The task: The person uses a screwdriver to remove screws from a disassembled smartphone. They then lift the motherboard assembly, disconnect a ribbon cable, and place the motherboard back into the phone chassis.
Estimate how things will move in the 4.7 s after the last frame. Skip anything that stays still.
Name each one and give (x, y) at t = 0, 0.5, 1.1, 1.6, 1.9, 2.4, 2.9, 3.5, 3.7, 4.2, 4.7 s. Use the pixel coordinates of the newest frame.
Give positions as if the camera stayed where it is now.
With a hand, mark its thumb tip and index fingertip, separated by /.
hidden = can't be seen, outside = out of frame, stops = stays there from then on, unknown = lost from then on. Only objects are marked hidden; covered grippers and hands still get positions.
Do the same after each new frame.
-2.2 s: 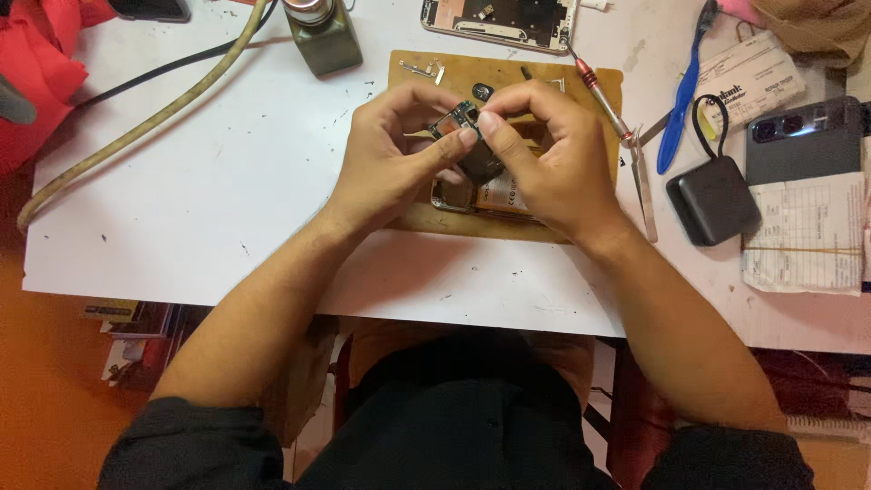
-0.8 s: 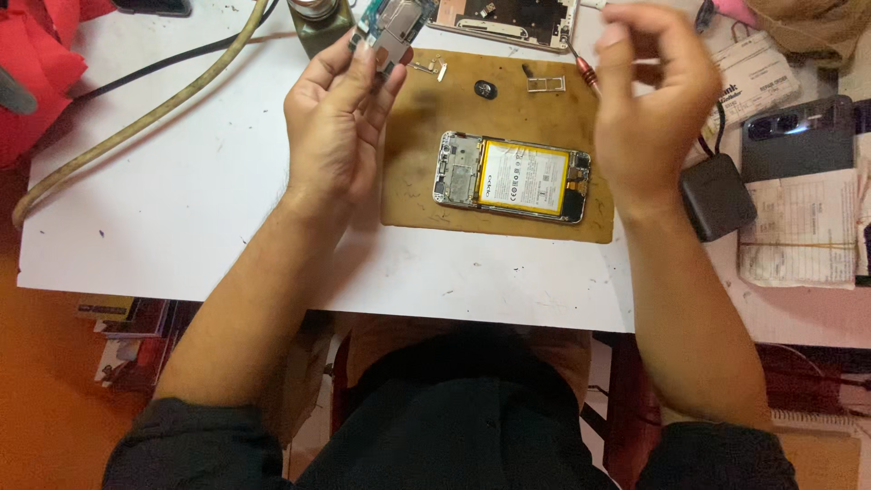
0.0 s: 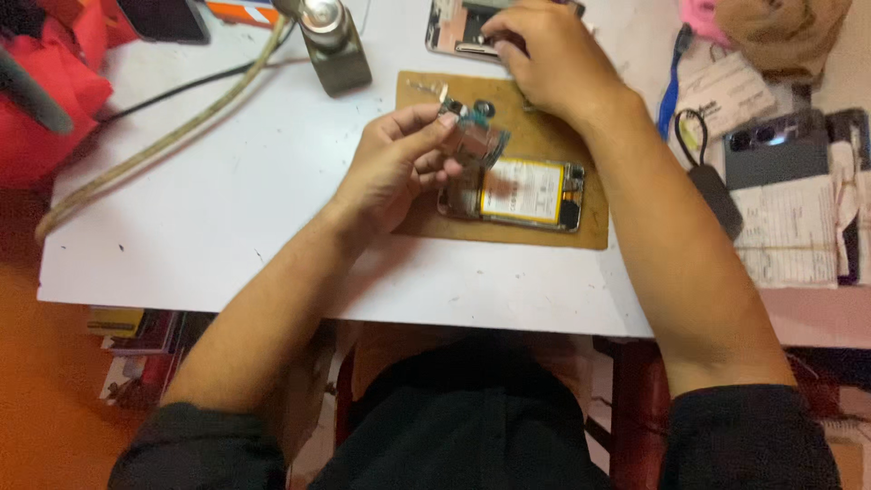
blue-green phone motherboard: (474, 133) (460, 121) (470, 139) (469, 143) (466, 138) (459, 134) (475, 141) (468, 138) (479, 134) (459, 121) (469, 135)
left hand: (454, 126)/(452, 126) (449, 118)/(455, 131) (463, 128)/(472, 124) (464, 129)/(469, 129) (462, 127)/(462, 133) (480, 149)/(464, 143) (469, 146)/(465, 147) (465, 144)/(465, 151) (434, 185)/(475, 130) (473, 133)/(438, 82) (477, 142)/(459, 109)
right hand: (497, 50)/(484, 41) (490, 63)/(491, 57) (497, 138)/(498, 127) (493, 137)/(497, 135) (497, 140)/(501, 126) (506, 128)/(508, 116) (507, 146)/(517, 124) (498, 142)/(501, 126) (502, 133)/(505, 118) (505, 125)/(503, 101) (494, 132)/(512, 111)

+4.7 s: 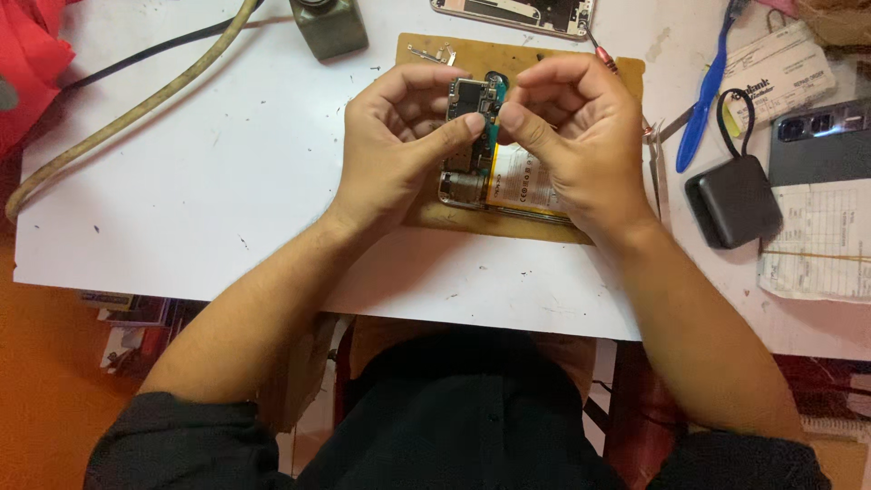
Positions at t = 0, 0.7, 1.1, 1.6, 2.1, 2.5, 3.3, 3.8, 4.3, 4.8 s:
blue-green phone motherboard: (472, 120) (467, 131) (467, 140) (467, 143) (470, 140) (471, 141) (469, 144) (467, 147) (476, 135) (468, 127)
tiny camera module: (495, 116) (485, 125) (489, 150) (492, 159) (493, 160) (493, 162) (491, 166) (489, 172) (492, 154) (476, 143)
left hand: (481, 129)/(461, 87) (474, 133)/(465, 94) (484, 156)/(490, 115) (479, 156)/(494, 108) (480, 158)/(469, 112) (482, 164)/(471, 120) (479, 167)/(463, 127) (474, 169)/(463, 127) (480, 148)/(489, 117) (469, 131)/(474, 104)
right hand: (501, 117)/(525, 91) (493, 137)/(509, 98) (489, 154)/(504, 124) (493, 155)/(529, 138) (497, 157)/(531, 135) (496, 159)/(534, 137) (496, 167)/(534, 146) (492, 173)/(542, 143) (510, 143)/(533, 128) (522, 147)/(485, 133)

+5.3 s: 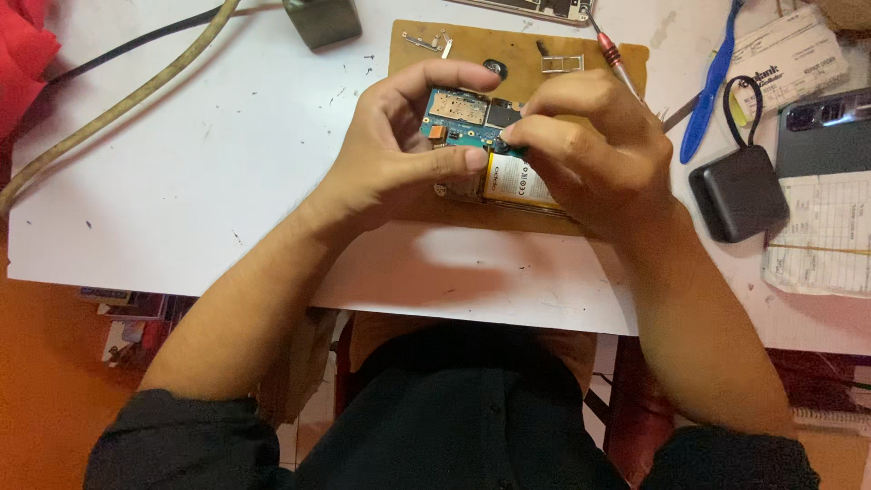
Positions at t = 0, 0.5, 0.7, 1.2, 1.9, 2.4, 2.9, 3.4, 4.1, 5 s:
blue-green phone motherboard: (472, 120) (489, 93) (493, 90) (492, 85) (502, 92) (503, 86) (496, 82) (453, 44) (498, 84) (541, 74)
left hand: (482, 167)/(489, 87) (469, 142)/(460, 49) (455, 125)/(454, 66) (457, 109)/(430, 39) (472, 109)/(456, 93) (454, 98)/(443, 60) (444, 88)/(430, 50) (405, 56)/(384, 36) (455, 90)/(432, 61) (515, 223)/(454, 103)
right hand: (526, 132)/(511, 139) (526, 132)/(516, 138) (528, 128)/(517, 134) (524, 128)/(518, 130) (531, 98)/(536, 81) (551, 62)/(536, 100) (545, 66)/(536, 87) (506, 241)/(513, 121) (544, 94)/(548, 80) (566, 81)/(568, 99)

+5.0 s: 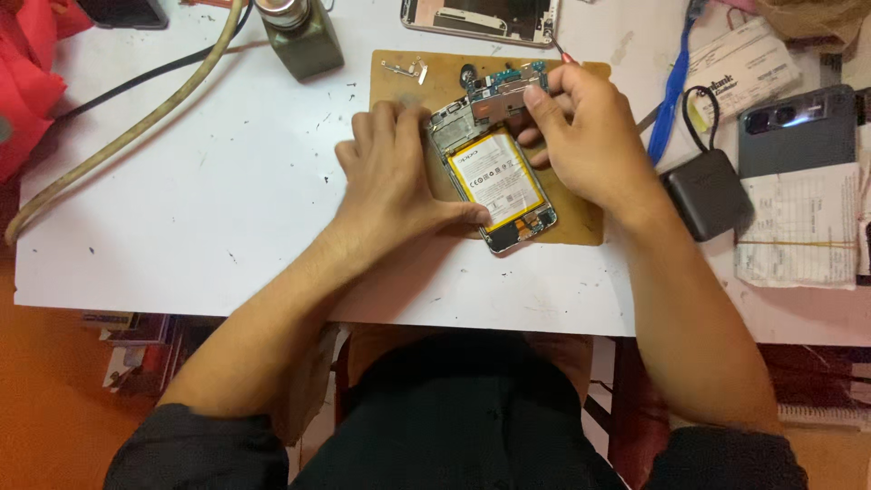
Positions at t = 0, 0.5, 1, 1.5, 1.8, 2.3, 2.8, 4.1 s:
blue-green phone motherboard: (506, 94) (537, 44) (618, 10) (607, 7) (582, 17) (518, 46) (483, 72) (492, 82)
open phone chassis with battery: (490, 174) (498, 157) (479, 153) (475, 152) (470, 162) (474, 166) stops
left hand: (492, 231)/(428, 123) (493, 203)/(432, 79) (481, 178)/(481, 147) (472, 169)/(473, 132) (473, 171)/(471, 135) (438, 127)/(484, 121) (441, 130)/(485, 127) (439, 139)/(469, 160)
right hand: (529, 99)/(533, 115) (564, 66)/(548, 87) (637, 48)/(617, 52) (627, 41)/(613, 56) (611, 46)/(594, 61) (555, 68)/(568, 113) (514, 101)/(516, 90) (524, 102)/(525, 83)

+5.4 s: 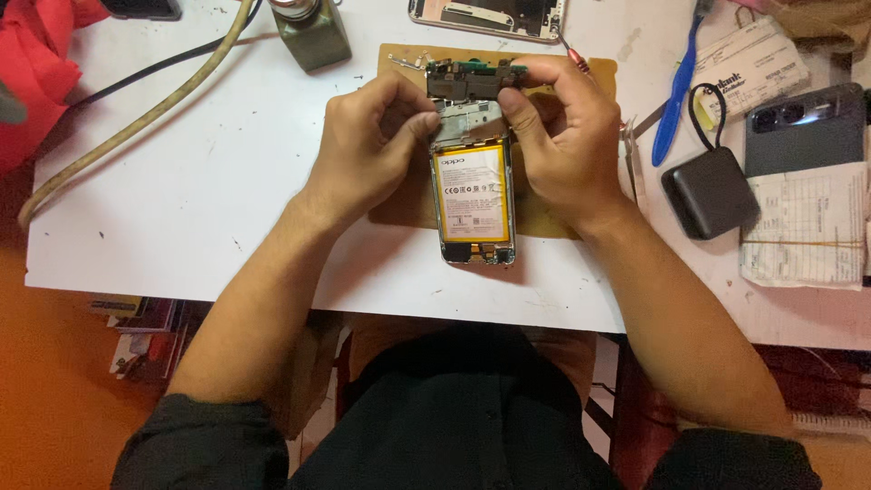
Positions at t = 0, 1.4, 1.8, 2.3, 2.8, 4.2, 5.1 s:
blue-green phone motherboard: (475, 80) (500, 52) (500, 50) (505, 42) (512, 38) (505, 40) (478, 82)
open phone chassis with battery: (474, 177) (484, 160) (482, 157) stops
left hand: (432, 123)/(429, 120) (425, 105)/(434, 94) (441, 109)/(432, 117) (435, 104)/(446, 116) (436, 108)/(465, 125) (443, 112)/(471, 129) (449, 130)/(469, 139)
right hand: (502, 100)/(510, 86) (532, 76)/(538, 57) (532, 74)/(537, 57) (533, 70)/(540, 58) (543, 65)/(553, 55) (535, 68)/(543, 53) (512, 93)/(517, 62)

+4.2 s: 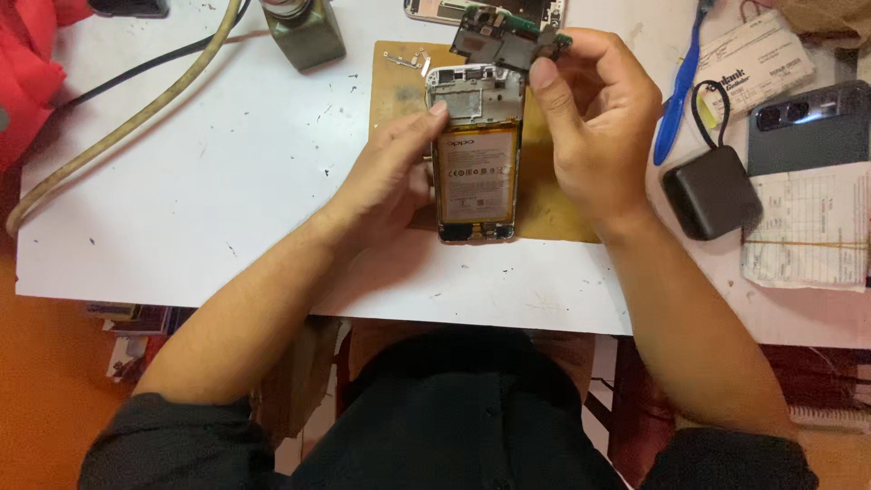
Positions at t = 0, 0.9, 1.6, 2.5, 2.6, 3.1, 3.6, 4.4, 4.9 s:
blue-green phone motherboard: (508, 39) (480, 84) (479, 98) (479, 101) (477, 102) (476, 103) (476, 106) (474, 111) (484, 122)
open phone chassis with battery: (478, 155) (478, 159) (478, 160) (478, 162) (477, 163) (477, 162) (477, 166) (464, 168) (465, 175)
left hand: (443, 114)/(472, 131) (449, 132)/(470, 140) (450, 143)/(480, 135) (436, 110)/(477, 126) (434, 113)/(476, 126) (436, 109)/(480, 121) (436, 114)/(479, 117) (431, 107)/(470, 116) (437, 112)/(478, 129)
right hand: (538, 69)/(547, 53) (514, 95)/(520, 63) (517, 107)/(515, 78) (517, 106)/(517, 77) (516, 107)/(512, 78) (504, 97)/(506, 84) (507, 91)/(502, 79) (500, 111)/(502, 92) (509, 107)/(512, 106)

